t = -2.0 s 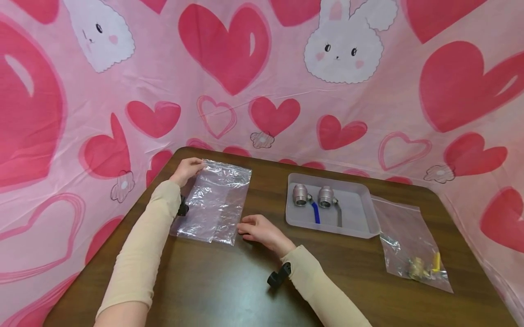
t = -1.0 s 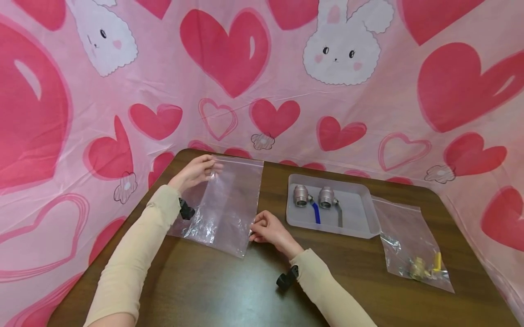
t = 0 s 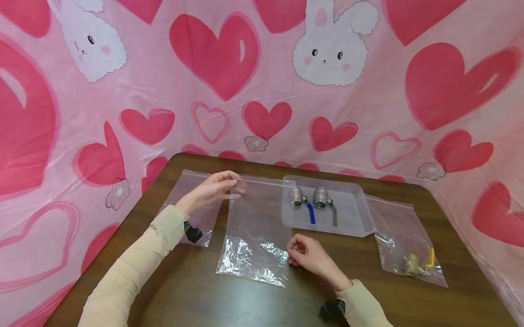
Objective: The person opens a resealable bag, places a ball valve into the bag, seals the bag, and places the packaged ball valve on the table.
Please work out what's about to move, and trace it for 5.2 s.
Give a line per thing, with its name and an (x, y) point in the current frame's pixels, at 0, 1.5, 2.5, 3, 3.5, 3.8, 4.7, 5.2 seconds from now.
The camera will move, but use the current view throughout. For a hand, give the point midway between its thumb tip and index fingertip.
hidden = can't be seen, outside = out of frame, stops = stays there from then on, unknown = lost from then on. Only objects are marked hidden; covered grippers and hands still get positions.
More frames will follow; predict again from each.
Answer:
clear resealable plastic bag: (260, 229) (280, 254) (282, 262) stops
left hand: (237, 183) (261, 219) (268, 235) (271, 240) stops
right hand: (288, 254) (315, 253) (316, 245) (302, 249) (297, 249) (293, 247) (287, 247) (297, 247)

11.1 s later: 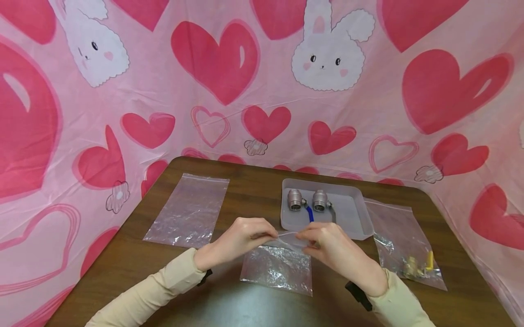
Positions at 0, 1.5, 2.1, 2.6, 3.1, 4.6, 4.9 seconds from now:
left hand: (276, 242) (271, 244) (269, 243) (266, 246) (270, 249) (277, 244) (277, 244)
right hand: (300, 247) (307, 244) (310, 241) (311, 242) (309, 244) (305, 240) (312, 229)

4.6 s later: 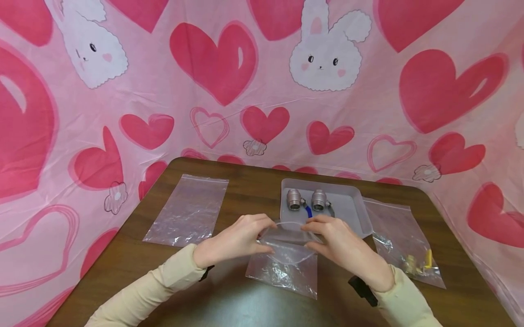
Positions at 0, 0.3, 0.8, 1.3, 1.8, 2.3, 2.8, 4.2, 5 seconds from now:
right hand: (304, 239) (310, 228) (325, 211) (331, 204) (331, 202) (332, 202) (329, 206) (328, 207) (325, 204)

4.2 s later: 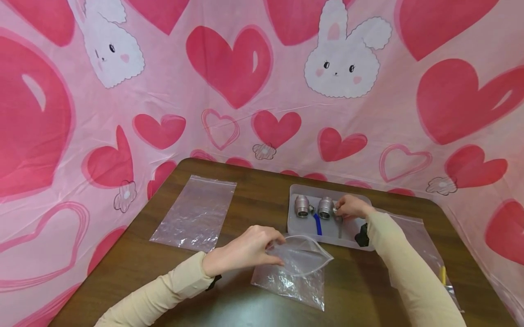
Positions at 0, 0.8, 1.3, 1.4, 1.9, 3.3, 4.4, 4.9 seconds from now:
steel ball valve with grey handle: (327, 208) (325, 207) (328, 200) (329, 198) (329, 191) (311, 204) (299, 240) (297, 246)
right hand: (337, 216) (335, 212) (337, 205) (337, 202) (339, 196) (326, 210) (312, 239) (309, 244)

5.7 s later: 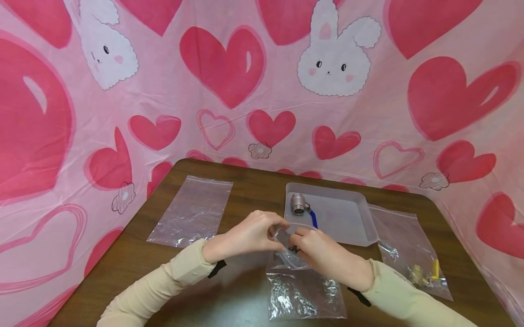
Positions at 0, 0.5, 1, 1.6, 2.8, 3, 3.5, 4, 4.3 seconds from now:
clear resealable plastic bag: (303, 276) (299, 277) (298, 277) (299, 276) (298, 276) (298, 274) (301, 256) (303, 244) (304, 243)
steel ball valve with grey handle: (290, 254) (285, 261) (282, 266) stops
left hand: (287, 241) (286, 243) (284, 243) (286, 244) (272, 236) (271, 233) (271, 224) (273, 213) (273, 212)
right hand: (296, 252) (291, 258) (296, 256) (314, 257) (336, 247) (337, 246) (342, 241) (351, 231) (354, 229)

